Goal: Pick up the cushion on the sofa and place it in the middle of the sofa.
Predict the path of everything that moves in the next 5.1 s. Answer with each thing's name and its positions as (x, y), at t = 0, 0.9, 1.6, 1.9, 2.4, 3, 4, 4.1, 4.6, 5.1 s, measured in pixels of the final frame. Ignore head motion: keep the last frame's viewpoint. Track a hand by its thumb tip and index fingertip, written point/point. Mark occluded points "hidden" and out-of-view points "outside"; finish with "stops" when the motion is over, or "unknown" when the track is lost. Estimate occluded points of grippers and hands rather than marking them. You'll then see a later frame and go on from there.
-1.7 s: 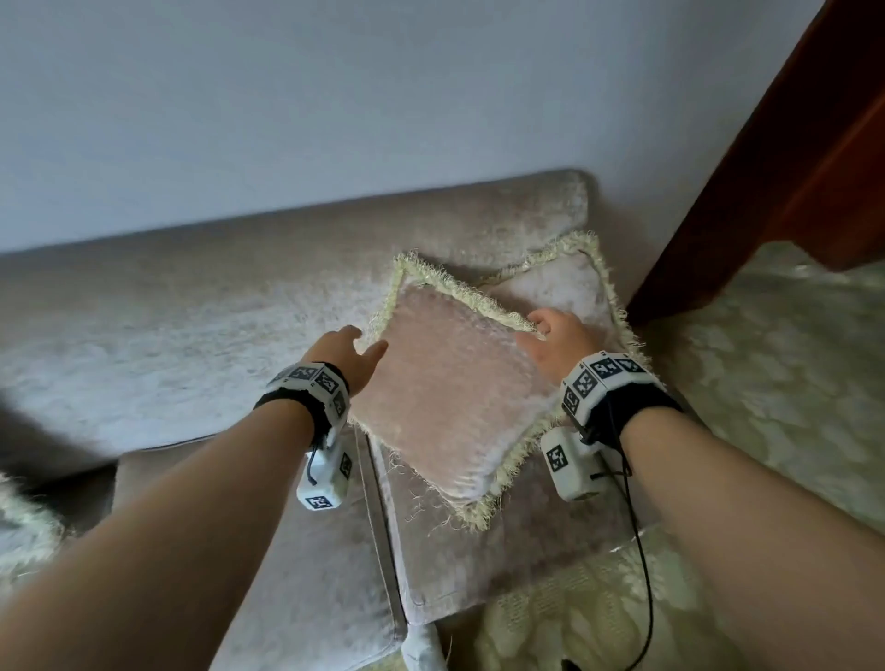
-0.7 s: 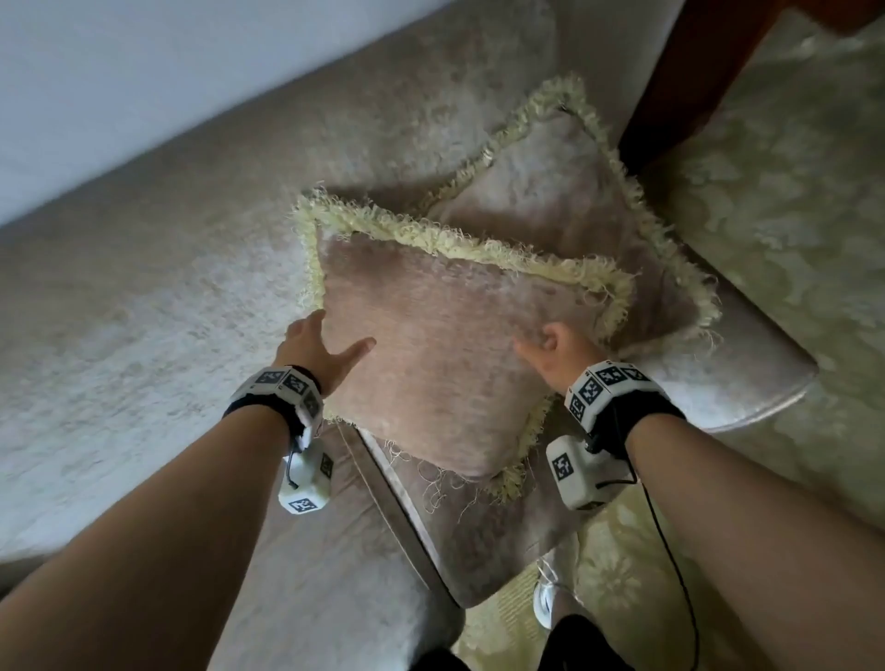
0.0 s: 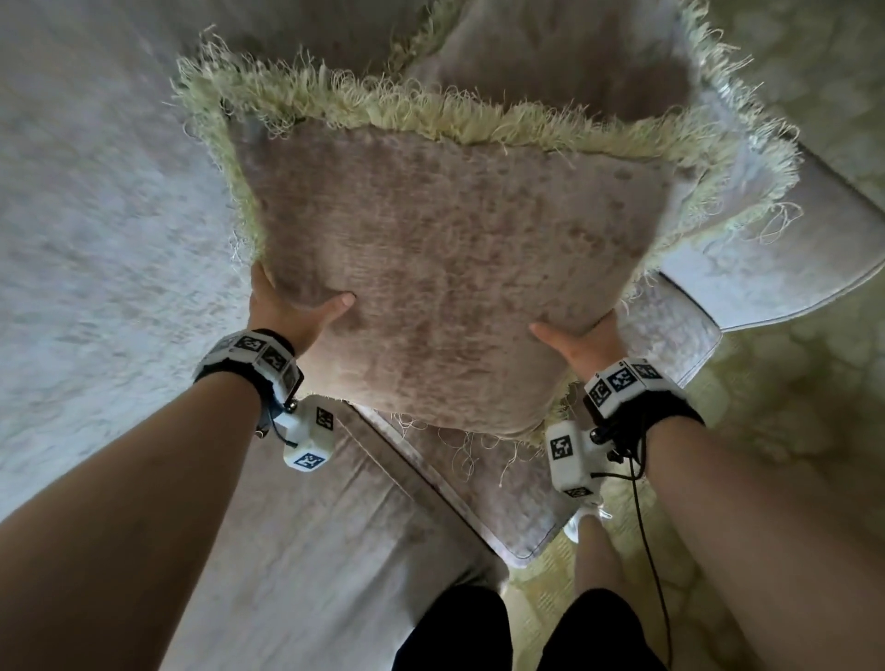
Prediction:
pink velvet fringed cushion: (449, 270) (457, 267) outside hidden hidden hidden hidden hidden hidden hidden
left hand: (348, 295)/(252, 264) (365, 282)/(332, 263) outside unknown
right hand: (524, 326)/(587, 305) (553, 281)/(566, 286) outside unknown

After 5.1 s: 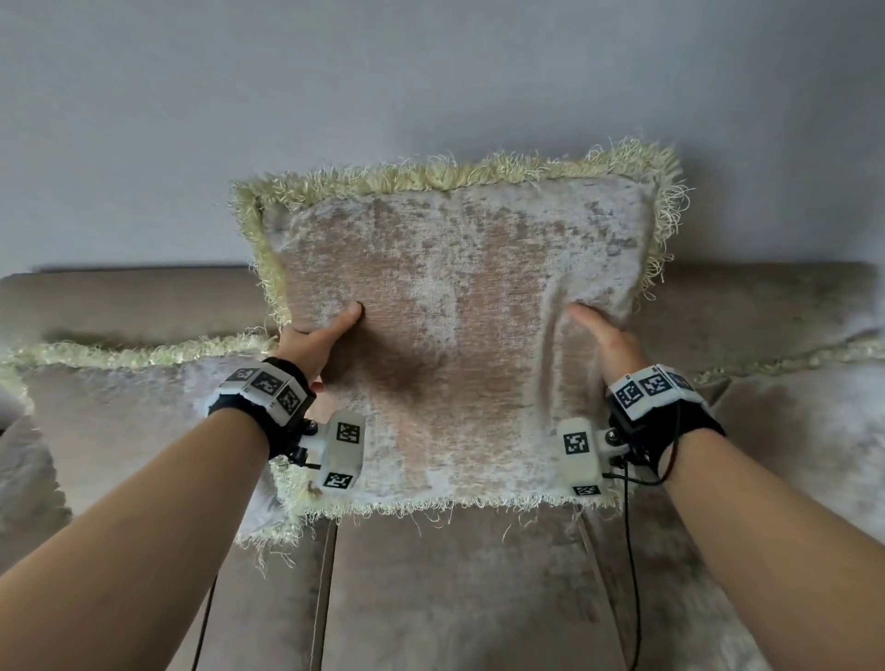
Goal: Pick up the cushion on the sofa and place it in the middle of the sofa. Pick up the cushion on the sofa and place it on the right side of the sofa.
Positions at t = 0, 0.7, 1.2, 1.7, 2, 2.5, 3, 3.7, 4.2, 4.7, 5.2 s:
pink velvet fringed cushion: (456, 335) (463, 390) (457, 407) (457, 407) (459, 408) (457, 409) (457, 407) (465, 436) stops
left hand: (368, 303)/(345, 335) (397, 377)/(382, 397) (394, 403)/(383, 416) (398, 392)/(365, 416) (395, 397)/(350, 414) (396, 389)/(350, 401) (391, 370)/(360, 383) (464, 319)/(430, 332) (486, 283)/(423, 275) (627, 389)/(554, 350) outside
right hand: (570, 305)/(564, 321) (548, 360)/(544, 382) (530, 382)/(534, 403) (518, 374)/(530, 393) (526, 385)/(539, 396) (527, 382)/(542, 397) (538, 373)/(562, 383) (601, 324)/(608, 323) (627, 276)/(621, 267) (815, 423)/(807, 396) outside

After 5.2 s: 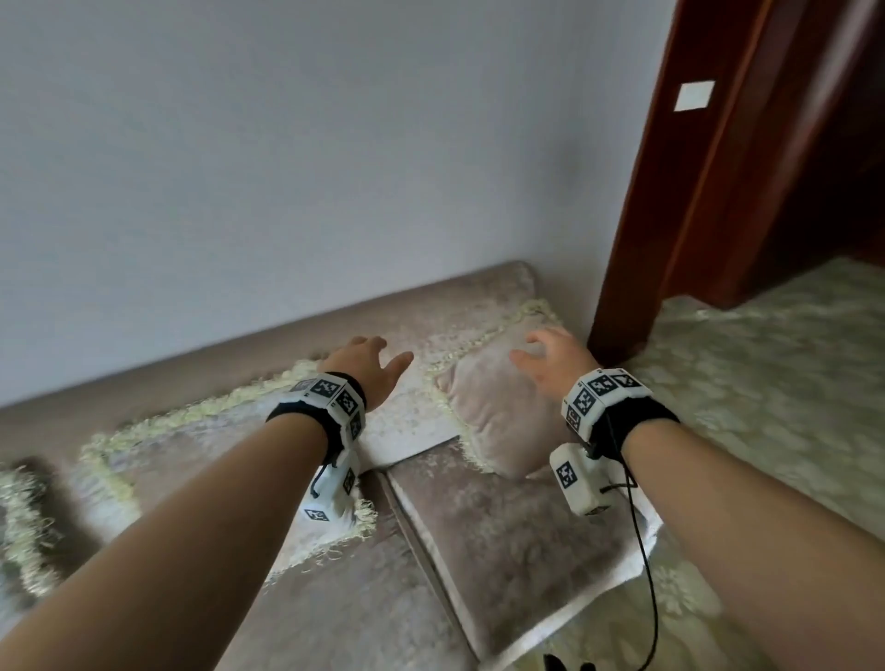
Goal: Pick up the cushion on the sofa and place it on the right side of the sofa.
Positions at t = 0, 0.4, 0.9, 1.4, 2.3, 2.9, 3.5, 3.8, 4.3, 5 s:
pink velvet fringed cushion: (509, 398) (509, 398) (509, 398) (509, 398) (509, 398) (514, 381) (513, 386) (513, 385) (515, 377) (510, 302)
left hand: (411, 350)/(383, 341) (539, 337)/(505, 330) (545, 310)/(518, 309) (520, 300)/(497, 306) (480, 385)/(456, 396) (482, 400)/(450, 415) (475, 404)/(453, 419) (478, 404)/(473, 408) (484, 375)/(469, 398) (477, 290)/(437, 323)
right hand: (511, 353)/(527, 344) (645, 330)/(652, 324) (632, 304)/(641, 300) (593, 293)/(601, 289) (549, 352)/(564, 339) (539, 364)/(568, 349) (537, 366)/(563, 356) (540, 367)/(564, 355) (547, 358)/(564, 354) (545, 274)/(552, 287)

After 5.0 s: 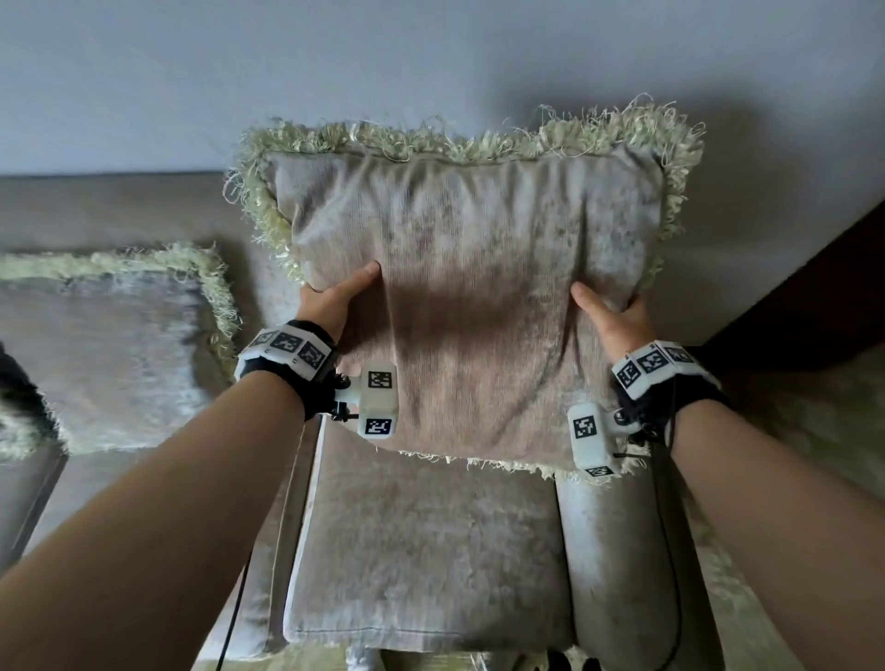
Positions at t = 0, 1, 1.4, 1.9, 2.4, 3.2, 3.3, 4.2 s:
pink velvet fringed cushion: (473, 297) (405, 307) (413, 332) (409, 338) (408, 334) (417, 348) (418, 348) (412, 353)
left hand: (381, 260)/(346, 274) (299, 266)/(282, 294) (328, 316)/(302, 327) (337, 322)/(312, 341) (344, 305)/(315, 336) (347, 328)/(318, 346) (351, 326)/(322, 345) (339, 318)/(315, 334)
right hand: (569, 276)/(618, 286) (493, 273)/(535, 292) (484, 291)/(521, 320) (467, 295)/(514, 325) (469, 300)/(510, 327) (484, 321)/(515, 343) (481, 316)/(517, 344) (484, 325)/(518, 330)

